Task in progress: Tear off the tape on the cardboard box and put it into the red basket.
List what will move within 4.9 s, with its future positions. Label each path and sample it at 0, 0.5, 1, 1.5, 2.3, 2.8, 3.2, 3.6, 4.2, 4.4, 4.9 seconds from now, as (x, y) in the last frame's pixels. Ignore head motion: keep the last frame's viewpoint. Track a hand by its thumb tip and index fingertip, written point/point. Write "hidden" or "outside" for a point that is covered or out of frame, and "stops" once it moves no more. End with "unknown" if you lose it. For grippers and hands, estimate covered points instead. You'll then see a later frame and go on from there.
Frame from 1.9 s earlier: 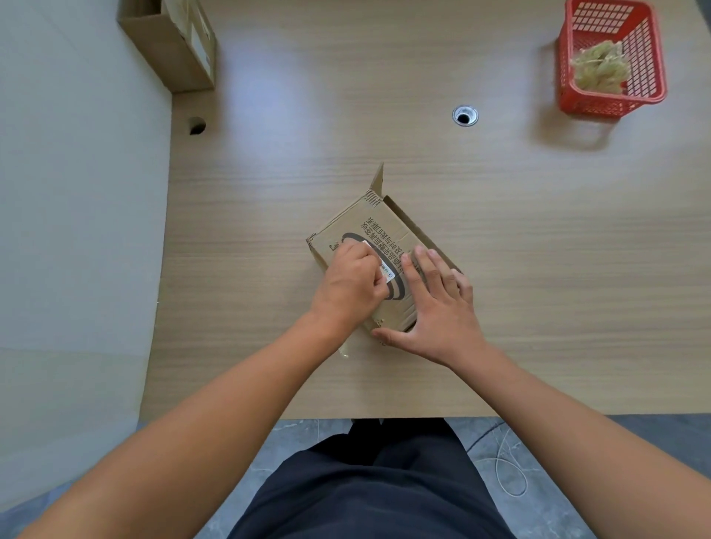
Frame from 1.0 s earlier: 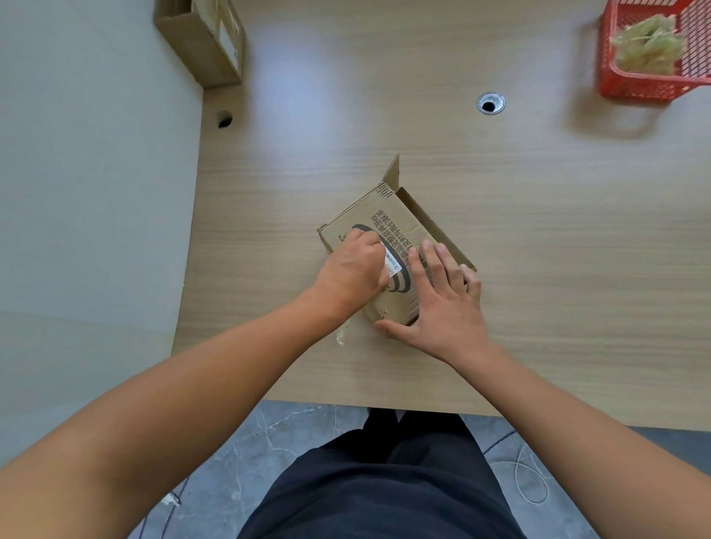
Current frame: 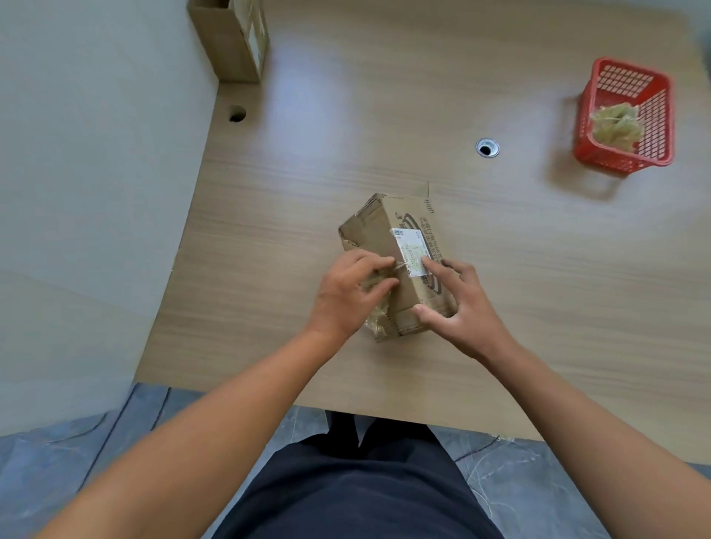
printed cardboard box with white label: (398, 267) (446, 274) (460, 283) (459, 296) (451, 295) (446, 309) (448, 303) (449, 308) (428, 291) stops
crumpled strip of clear tape: (378, 316) (444, 319) (463, 329) (486, 331) (478, 335) (475, 363) (481, 361) (477, 375) (446, 362) (444, 362) (440, 363)
left hand: (390, 283)/(388, 263) (433, 275)/(416, 275) (447, 290)/(437, 292) (451, 292)/(441, 295) (464, 279)/(443, 284) (448, 307)/(428, 314) (462, 319)/(440, 296) (439, 314)/(429, 324) (406, 325)/(402, 331) (406, 321)/(400, 327) (414, 323)/(408, 324)
right hand: (417, 308)/(422, 260) (469, 313)/(462, 265) (494, 317)/(476, 275) (480, 306)/(469, 263) (470, 308)/(468, 263) (463, 326)/(463, 279) (458, 322)/(464, 274) (450, 335)/(460, 286) (428, 359)/(434, 310) (424, 355)/(434, 303) (426, 345)/(438, 298)

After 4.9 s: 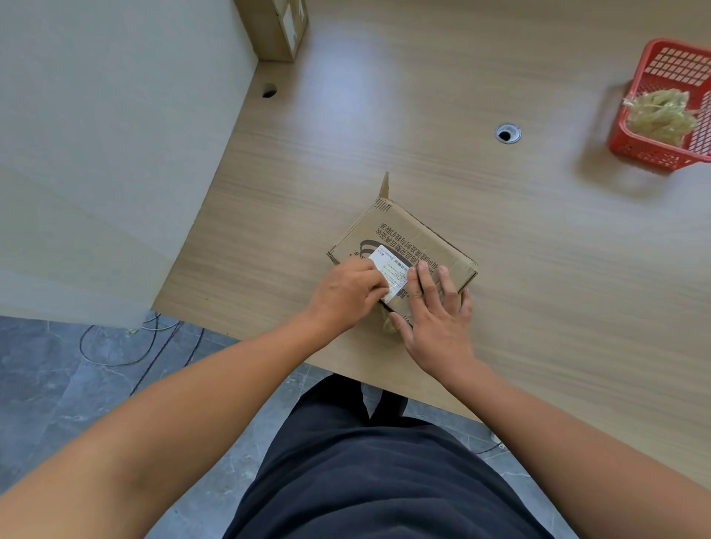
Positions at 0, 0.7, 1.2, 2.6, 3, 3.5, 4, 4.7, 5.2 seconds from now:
printed cardboard box with white label: (403, 260) (410, 257) (408, 254) (399, 255) (421, 265) (426, 261) (417, 263) (393, 266) (373, 293)
crumpled strip of clear tape: (389, 323) (391, 317) (391, 314) (383, 300) (417, 267) (409, 279) (394, 272) (398, 251) (381, 238)
left hand: (382, 289)/(377, 289) (398, 286)/(382, 273) (390, 267)/(375, 269) (400, 244)/(407, 236) (409, 251)/(390, 248) (391, 267)/(407, 270) (378, 271)/(402, 256) (382, 261)/(406, 232) (380, 244)/(382, 237)
right hand: (393, 313)/(415, 272) (396, 308)/(425, 253) (398, 303)/(426, 251) (417, 276)/(427, 240) (459, 275)/(454, 255) (429, 305)/(440, 252) (408, 302)/(424, 256) (417, 270)/(418, 248) (386, 275)/(411, 239)

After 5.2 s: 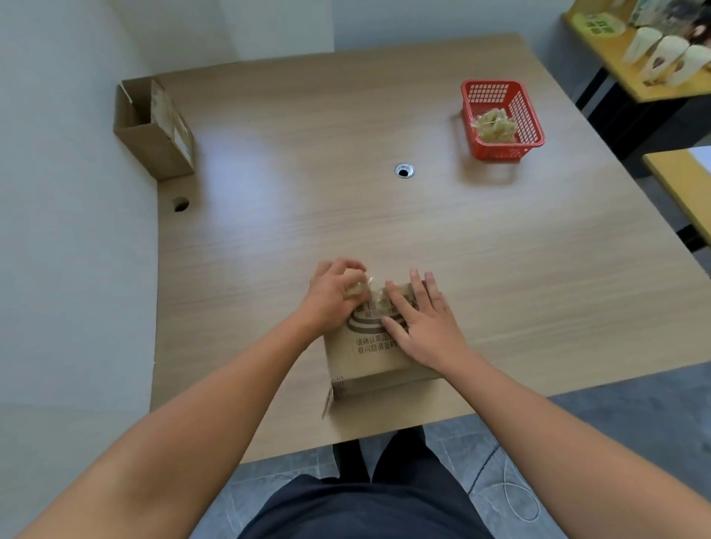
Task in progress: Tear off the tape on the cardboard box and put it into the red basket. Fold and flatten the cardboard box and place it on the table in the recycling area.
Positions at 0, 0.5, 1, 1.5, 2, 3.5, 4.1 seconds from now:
printed cardboard box with white label: (381, 339) (377, 346) (373, 316) (384, 315) (377, 318) (572, 189) (574, 178)
crumpled strip of clear tape: (366, 289) (314, 296) (313, 281) (330, 309) (325, 324) (499, 159) (498, 122)
left hand: (367, 295)/(365, 288) (325, 289)/(324, 304) (319, 270)/(305, 289) (325, 313)/(326, 305) (318, 316)/(323, 318) (495, 158)/(488, 156) (495, 129)/(491, 113)
right hand: (385, 318)/(389, 279) (369, 327)/(382, 282) (389, 290)/(409, 272) (379, 325)/(389, 286) (372, 330)/(388, 286) (568, 200)/(592, 165) (566, 180)/(578, 163)

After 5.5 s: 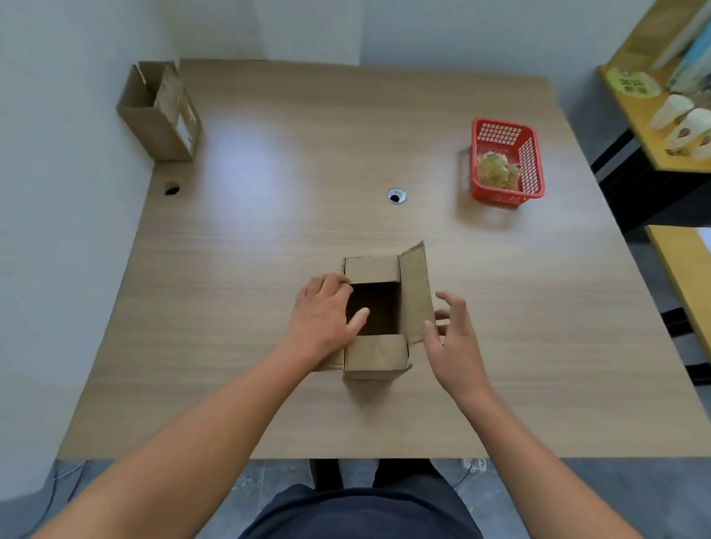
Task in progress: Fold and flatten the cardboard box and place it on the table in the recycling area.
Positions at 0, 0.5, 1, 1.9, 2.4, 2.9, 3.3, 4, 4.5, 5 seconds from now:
printed cardboard box with white label: (375, 316) (362, 327) (350, 286) (357, 320) (358, 342) (361, 340) (364, 329) (358, 307) (343, 324) (334, 357)
left hand: (361, 308)/(350, 288) (336, 252)/(330, 273) (311, 327)/(315, 309) (274, 352)/(300, 347) (313, 330)/(305, 329) (326, 341)/(309, 273) (324, 340)/(318, 279) (311, 308)/(318, 302) (298, 311)/(273, 281) (325, 367)/(283, 323)
right hand: (429, 323)/(431, 298) (365, 337)/(371, 339) (409, 308)/(451, 285) (440, 343)/(428, 323) (446, 373)/(425, 347) (383, 331)/(402, 287) (393, 312)/(386, 273) (404, 323)/(372, 306) (380, 321)/(401, 280) (361, 365)/(391, 328)

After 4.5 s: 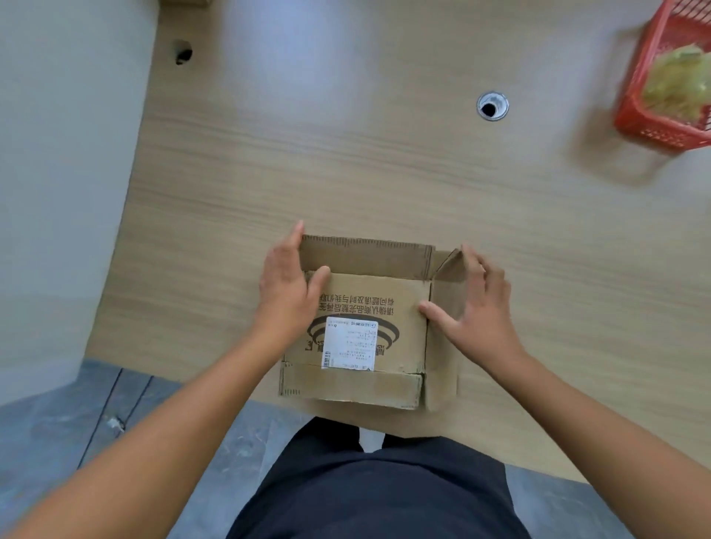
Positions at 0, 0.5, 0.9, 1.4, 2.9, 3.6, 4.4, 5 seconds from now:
printed cardboard box with white label: (370, 326) (353, 346) (362, 366) outside outside outside outside hidden
left hand: (322, 268)/(294, 225) (345, 335)/(304, 271) (326, 337)/(288, 293) (576, 384)/(556, 360) outside outside outside outside
right hand: (423, 302)/(465, 250) (388, 340)/(435, 302) (421, 367)/(484, 330) outside outside outside outside outside

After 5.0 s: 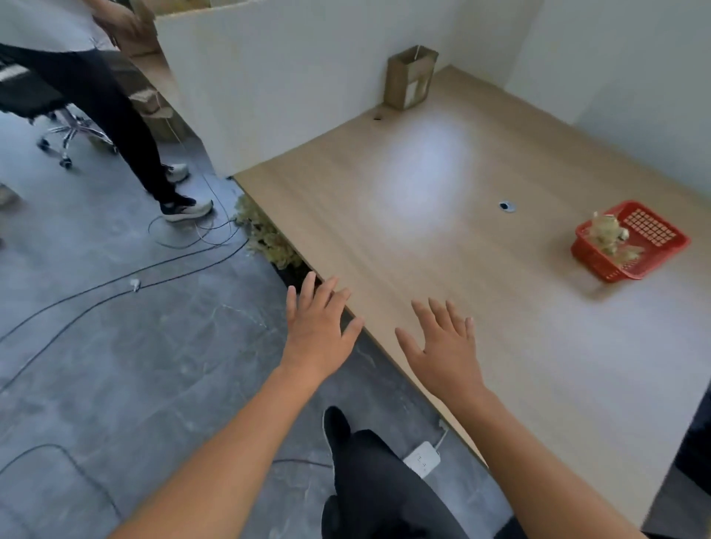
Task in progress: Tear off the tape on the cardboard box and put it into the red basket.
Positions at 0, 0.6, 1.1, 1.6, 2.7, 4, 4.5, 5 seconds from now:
narrow open cardboard box: (410, 78) (410, 78) (410, 78) (412, 76) (378, 200) (372, 221) (373, 218) (373, 201)
left hand: (360, 312)/(347, 286) (362, 166)/(351, 147) (394, 86)/(392, 75) (395, 74)/(399, 75) (370, 149)/(385, 171) (365, 188)/(376, 183) (362, 178)/(358, 177) (378, 175)/(382, 172)
right hand: (402, 327)/(415, 298) (388, 187)/(405, 177) (406, 124)/(423, 120) (415, 98)/(433, 97) (398, 179)/(387, 193) (357, 188)/(391, 187) (351, 193)/(389, 188) (360, 197)/(395, 168)

